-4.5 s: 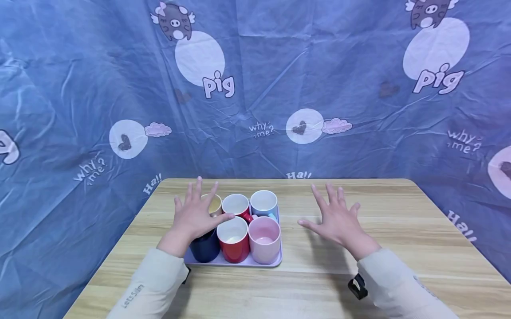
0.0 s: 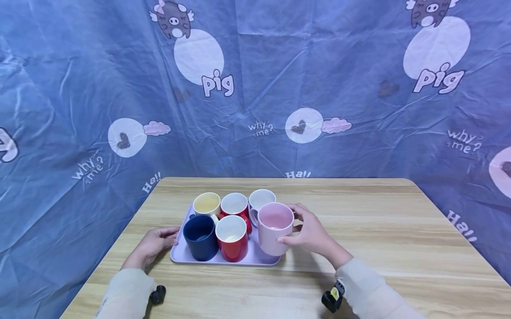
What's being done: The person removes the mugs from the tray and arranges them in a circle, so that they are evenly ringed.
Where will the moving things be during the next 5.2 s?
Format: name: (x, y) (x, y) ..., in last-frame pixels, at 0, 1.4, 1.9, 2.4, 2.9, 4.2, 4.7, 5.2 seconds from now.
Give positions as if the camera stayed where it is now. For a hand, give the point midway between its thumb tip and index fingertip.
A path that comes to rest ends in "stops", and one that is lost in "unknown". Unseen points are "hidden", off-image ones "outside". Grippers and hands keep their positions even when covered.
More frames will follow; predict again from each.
pink mug: (275, 229) (322, 184) (335, 185) (344, 188) (346, 192) (349, 195) stops
right hand: (284, 225) (333, 180) (349, 180) (356, 183) (356, 188) (358, 193) (364, 199) (354, 206)

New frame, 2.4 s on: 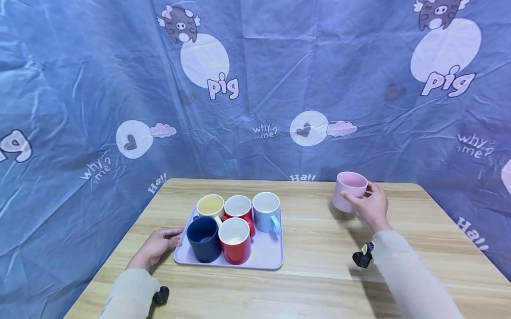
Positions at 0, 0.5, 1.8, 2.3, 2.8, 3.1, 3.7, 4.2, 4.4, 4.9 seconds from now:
right hand: (362, 187) (362, 192) (364, 197) (370, 204) (359, 210) (345, 213) (304, 218) (276, 225) (266, 229) (250, 236)

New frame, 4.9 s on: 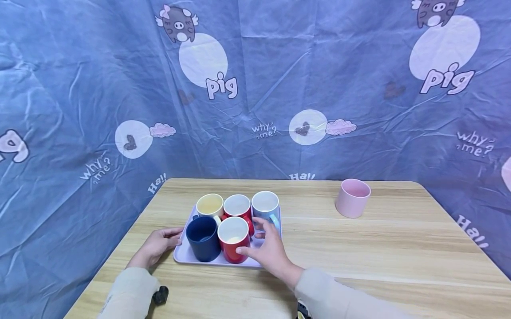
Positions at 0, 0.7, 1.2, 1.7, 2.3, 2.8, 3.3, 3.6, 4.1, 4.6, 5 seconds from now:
large red mug with white interior: (234, 240) (234, 241) (234, 240) (234, 236) (240, 206) (269, 180) (303, 175) (323, 173) (356, 173) (384, 174) (395, 182)
right hand: (249, 235) (239, 237) (239, 237) (239, 231) (245, 199) (276, 175) (312, 168) (334, 167) (369, 166) (400, 169) (410, 177)

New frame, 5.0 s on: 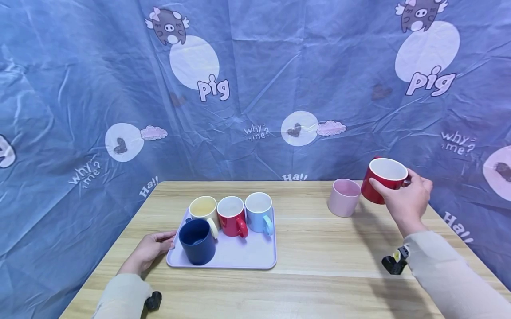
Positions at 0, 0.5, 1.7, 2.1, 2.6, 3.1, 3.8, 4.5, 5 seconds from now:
large red mug with white interior: (383, 181) (384, 192) (374, 206) stops
right hand: (398, 176) (398, 188) (387, 203) (387, 205) (387, 205) (393, 208) (364, 210) (312, 212) (276, 216)

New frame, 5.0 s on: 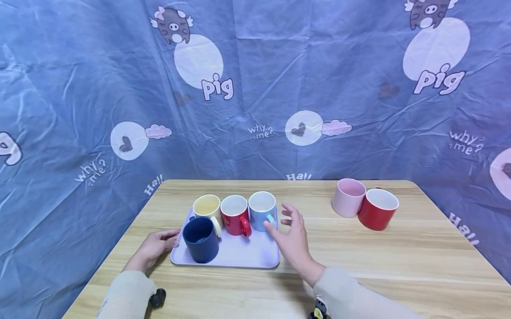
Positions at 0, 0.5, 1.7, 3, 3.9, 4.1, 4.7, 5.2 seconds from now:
navy blue mug: (200, 240) (200, 240) (200, 239) (199, 237) (221, 190) (235, 181) (280, 173) (298, 182)
right hand: (279, 215) (243, 226) (206, 237) (199, 233) (224, 183) (240, 175) (287, 167) (305, 176)

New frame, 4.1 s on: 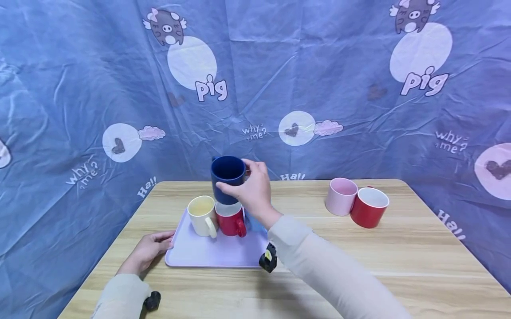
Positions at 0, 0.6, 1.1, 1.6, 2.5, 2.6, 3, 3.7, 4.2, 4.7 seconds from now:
navy blue mug: (228, 180) (273, 172) (291, 181) (304, 194) (317, 205) stops
right hand: (233, 173) (280, 165) (297, 175) (311, 189) (326, 200) (326, 201) (329, 200) (330, 201) (335, 196) (325, 196)

